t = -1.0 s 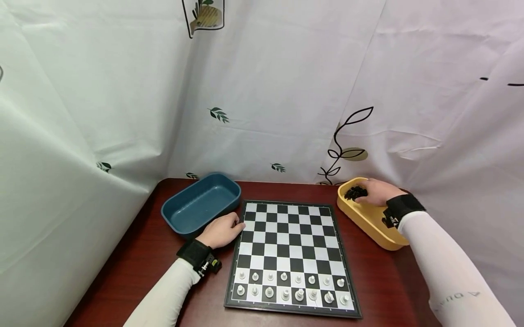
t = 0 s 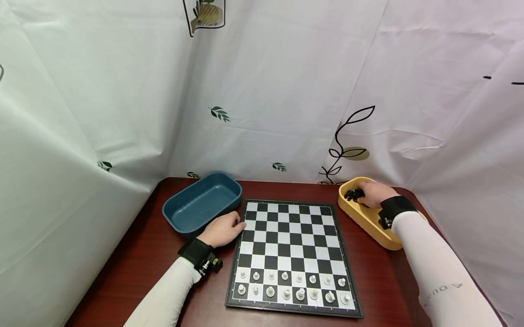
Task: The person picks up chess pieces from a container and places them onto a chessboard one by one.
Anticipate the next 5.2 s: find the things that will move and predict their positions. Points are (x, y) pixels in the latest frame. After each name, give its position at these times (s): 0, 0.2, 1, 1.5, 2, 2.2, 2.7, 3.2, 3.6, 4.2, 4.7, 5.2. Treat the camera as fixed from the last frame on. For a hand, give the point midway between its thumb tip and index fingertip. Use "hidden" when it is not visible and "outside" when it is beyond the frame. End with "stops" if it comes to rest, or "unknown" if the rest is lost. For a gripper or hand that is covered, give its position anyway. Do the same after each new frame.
black chess rook: hidden hidden hidden hidden (365, 189) (366, 187) (365, 179) (355, 173) (343, 173) (317, 177) (292, 184) (273, 192)
right hand: (363, 196) (364, 198) (364, 198) (364, 194) (365, 189) (365, 187) (367, 181) (358, 174) (345, 174) (319, 179) (293, 186) (273, 193)

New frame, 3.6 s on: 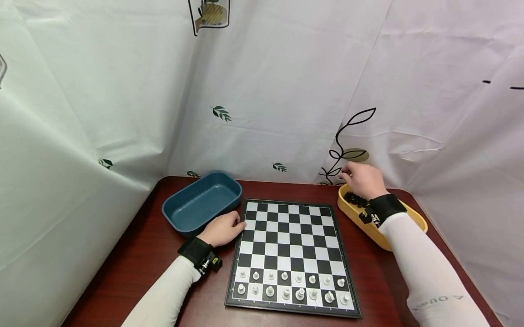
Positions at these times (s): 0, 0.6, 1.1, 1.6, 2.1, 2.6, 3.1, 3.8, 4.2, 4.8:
black chess rook: (343, 174) (318, 177) (292, 185) (274, 192) (265, 195) (257, 199) (253, 203) (252, 205) stops
right hand: (345, 175) (319, 180) (293, 186) (273, 193) (265, 195) (256, 201) (251, 205) (251, 207) (250, 207) (264, 199)

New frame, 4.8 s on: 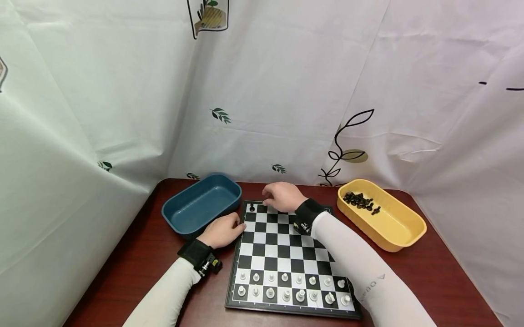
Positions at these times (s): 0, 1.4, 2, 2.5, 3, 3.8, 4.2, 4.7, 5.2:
right hand: (264, 200) (341, 177) (361, 184) (362, 193) (361, 199) (359, 199) (360, 197) stops

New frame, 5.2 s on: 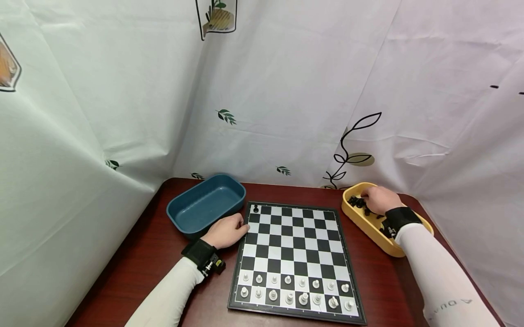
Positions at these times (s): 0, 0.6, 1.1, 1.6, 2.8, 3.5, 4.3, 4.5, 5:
black chess bishop: (363, 198) (363, 197) (363, 194) (364, 190) (332, 182) (292, 194) (278, 206) stops
right hand: (367, 199) (365, 199) (366, 194) (369, 188) (336, 180) (292, 194) (276, 206) stops

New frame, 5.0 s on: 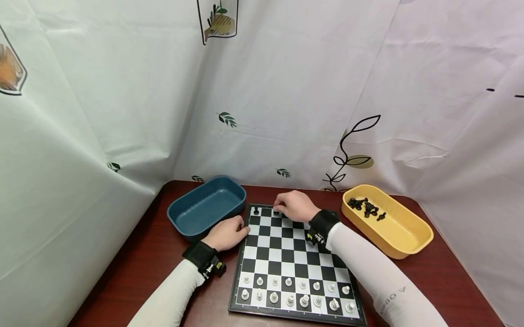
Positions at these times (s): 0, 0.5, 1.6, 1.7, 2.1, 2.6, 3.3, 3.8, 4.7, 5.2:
right hand: (275, 211) (276, 212) (290, 200) (294, 196) (316, 185) (348, 182) (369, 181) (383, 185) (380, 201) (378, 217)

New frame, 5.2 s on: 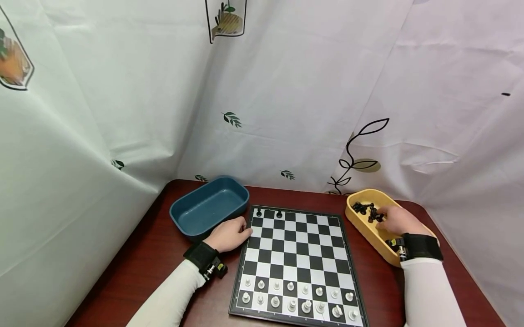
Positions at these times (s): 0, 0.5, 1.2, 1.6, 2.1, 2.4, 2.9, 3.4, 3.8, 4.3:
black chess piece: hidden hidden (382, 215) (381, 211) (385, 202) (385, 199) (381, 195) (377, 190) (356, 192) (334, 199)
right hand: (383, 222) (387, 220) (387, 217) (387, 212) (392, 204) (393, 200) (389, 195) (386, 189) (364, 190) (338, 198)

